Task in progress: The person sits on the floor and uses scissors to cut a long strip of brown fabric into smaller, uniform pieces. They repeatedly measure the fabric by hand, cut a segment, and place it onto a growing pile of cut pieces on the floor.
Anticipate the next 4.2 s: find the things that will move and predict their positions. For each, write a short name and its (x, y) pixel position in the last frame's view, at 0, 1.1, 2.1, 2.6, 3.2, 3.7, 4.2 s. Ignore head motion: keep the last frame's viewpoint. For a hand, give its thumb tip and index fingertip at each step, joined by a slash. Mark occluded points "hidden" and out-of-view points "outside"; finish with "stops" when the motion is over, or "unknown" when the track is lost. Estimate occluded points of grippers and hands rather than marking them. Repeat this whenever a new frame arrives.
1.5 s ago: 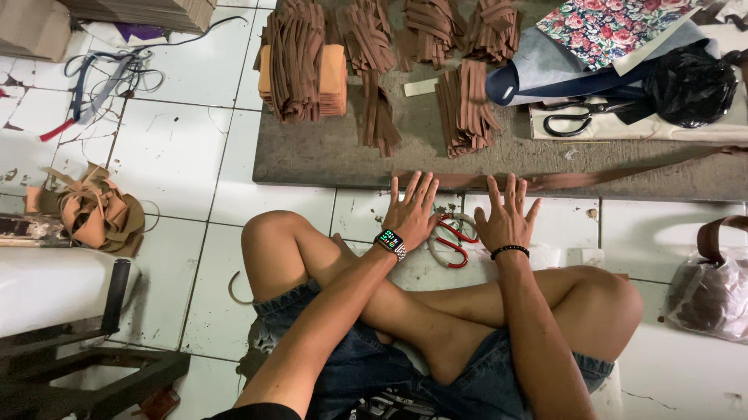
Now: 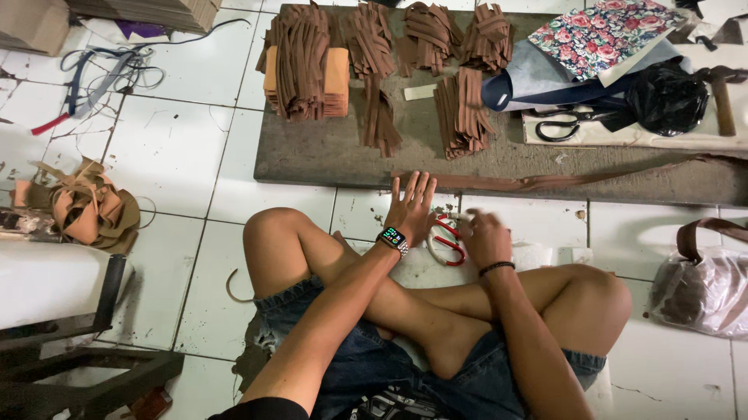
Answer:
red-handled scissors: (445, 234) (471, 235) (470, 229) (469, 225) (472, 215) stops
long brown fabric strip: (579, 180) (578, 180) (571, 180) (578, 171) (573, 167) (580, 169) (621, 172)
left hand: (433, 214)/(434, 180) (431, 209)/(435, 179) (433, 207)/(436, 178) (459, 171)/(456, 175) (459, 171)/(457, 176) (458, 173)/(455, 180) (438, 171)/(433, 172)
right hand: (463, 224)/(468, 213) (457, 223)/(462, 242) (457, 216)/(466, 231) (457, 214)/(465, 229) (459, 203)/(465, 219) (460, 205)/(465, 219) (455, 208)/(464, 218)

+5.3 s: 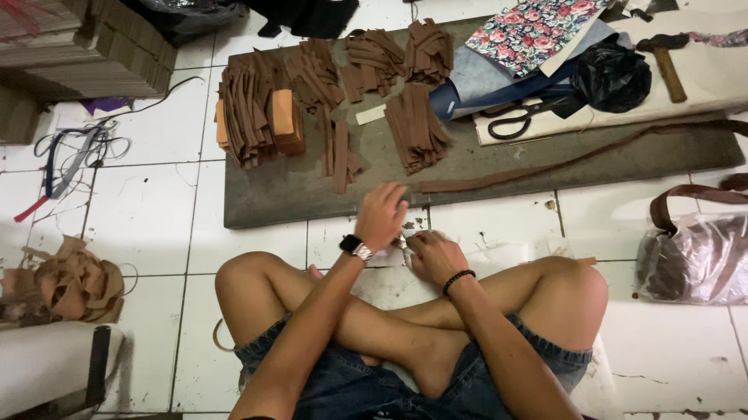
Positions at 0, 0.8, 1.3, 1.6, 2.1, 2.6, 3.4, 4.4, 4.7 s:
red-handled scissors: (404, 245) (421, 252) stops
long brown fabric strip: (573, 161) (566, 160) (563, 158) (563, 153) (543, 157) (537, 159) stops
left hand: (406, 202)/(407, 189) (405, 221)/(410, 196) (406, 201)/(408, 194) (394, 196)/(393, 191) (381, 199)/(380, 194) (373, 199)/(371, 191) (412, 225)/(404, 193) (403, 227)/(399, 196) (402, 227)/(399, 197)
right hand: (413, 257)/(410, 244) (448, 218)/(452, 187) (456, 214)/(473, 190) (438, 218)/(448, 191) (426, 223)/(431, 189) (434, 221)/(440, 187) stops

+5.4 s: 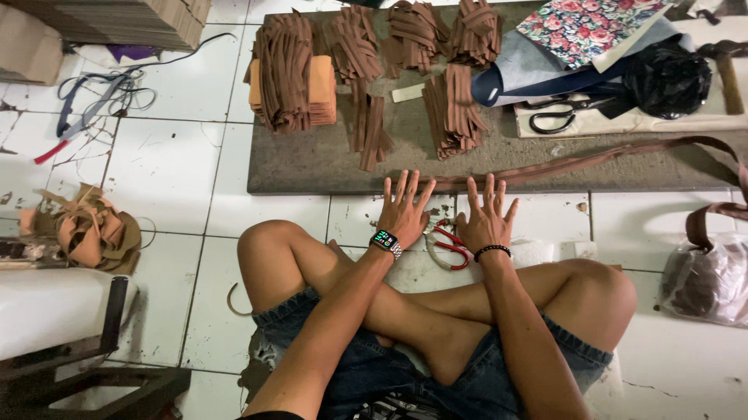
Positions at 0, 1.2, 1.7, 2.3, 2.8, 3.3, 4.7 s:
long brown fabric strip: (580, 161) (592, 161) (577, 183) (582, 162) (593, 170) (584, 167) (581, 179)
right hand: (461, 217)/(471, 179) (473, 216)/(493, 181) (558, 199)/(577, 162) (619, 158)/(626, 157) (688, 146)/(701, 171) (670, 151)/(668, 143) (466, 215)/(473, 182)

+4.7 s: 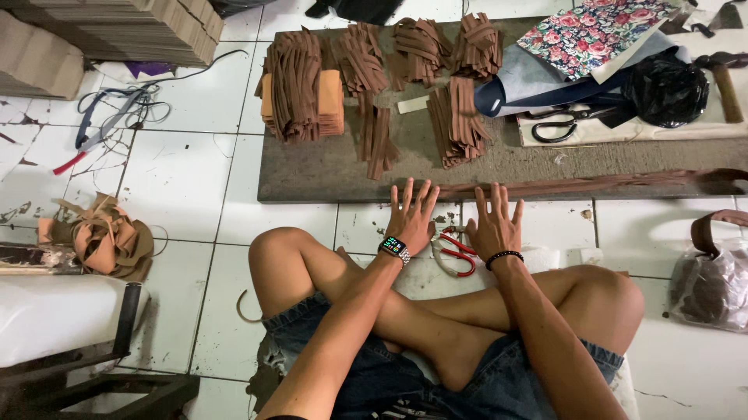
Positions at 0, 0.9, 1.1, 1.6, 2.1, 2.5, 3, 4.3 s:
red-handled scissors: (451, 249) (494, 233) (484, 237) (476, 243) (474, 238) (471, 235) (474, 235) (478, 225)
long brown fabric strip: (584, 184) (592, 183) (594, 181) (584, 182) (586, 181) (586, 180) (591, 178) (592, 169)
left hand: (430, 224)/(437, 188) (429, 222)/(438, 187) (429, 220)/(441, 187) (427, 220)/(441, 188) (426, 221)/(439, 189) (425, 219)/(439, 189) (461, 177)/(456, 173) (448, 170)/(448, 176)
right hand: (472, 221)/(478, 189) (477, 237)/(486, 224) (471, 221)/(471, 237) (457, 223)/(461, 243) (459, 218)/(468, 235) (456, 217)/(465, 237) (461, 221)/(467, 234) (467, 206)/(469, 218)

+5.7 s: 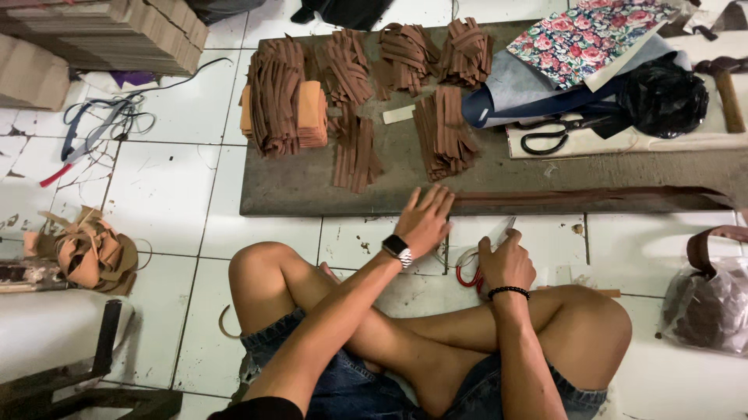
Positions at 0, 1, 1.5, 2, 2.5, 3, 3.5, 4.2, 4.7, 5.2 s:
small bunch of short brown strips: (353, 152) (351, 146) (360, 142) (381, 161) (425, 253) (426, 260) (427, 261) (427, 261) (416, 259) (411, 253)
left hand: (452, 223)/(452, 194) (348, 149)/(339, 140) (368, 153)/(355, 144) (392, 160)/(378, 157) (429, 262)/(432, 248) (432, 261)/(428, 250) (440, 267)/(436, 252) (425, 251)/(427, 245) (421, 237)/(419, 248) (422, 239)/(415, 245)
right hand: (487, 240)/(509, 237) (450, 238)/(452, 233) (449, 241)/(452, 236) (449, 238)/(450, 234) (437, 241)/(437, 246) (442, 248)/(446, 245) (440, 244)/(444, 249) (449, 241)/(447, 247) (428, 251)/(430, 253) (424, 254)/(422, 258)

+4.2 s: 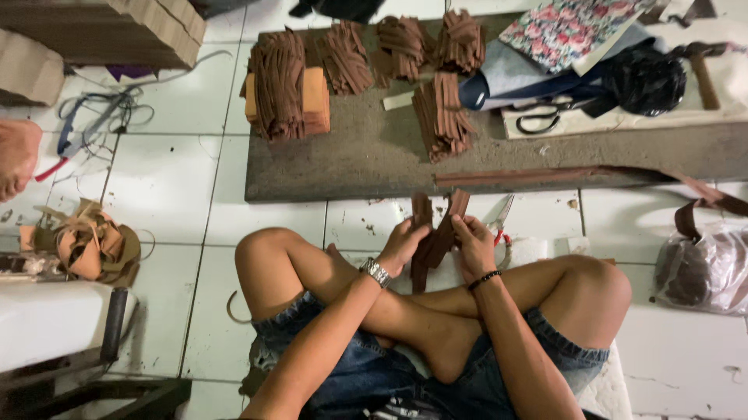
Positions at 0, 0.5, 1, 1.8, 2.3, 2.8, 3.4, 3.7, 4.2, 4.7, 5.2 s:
small bunch of short brown strips: (432, 236) (422, 235) (417, 228) (387, 214) (405, 213) (417, 225) (391, 210) (395, 205) (415, 223) (423, 217) (394, 201)
left hand: (431, 226)/(431, 222) (427, 212)/(424, 224) (429, 213)/(421, 220) (391, 200)/(388, 196) (407, 208)/(405, 202) (424, 222)/(425, 220) (391, 203)/(396, 195) (402, 199)/(396, 197) (416, 215)/(415, 213) (415, 210)/(417, 206) (391, 192)/(389, 190)
right hand: (453, 216)/(452, 222) (433, 228)/(435, 230) (430, 228)/(428, 234) (418, 148)/(421, 153) (415, 204)/(419, 204) (430, 206)/(432, 206) (423, 109)/(432, 107) (402, 161)/(406, 164) (418, 205)/(426, 198) (432, 195)/(435, 191) (416, 106)/(439, 92)

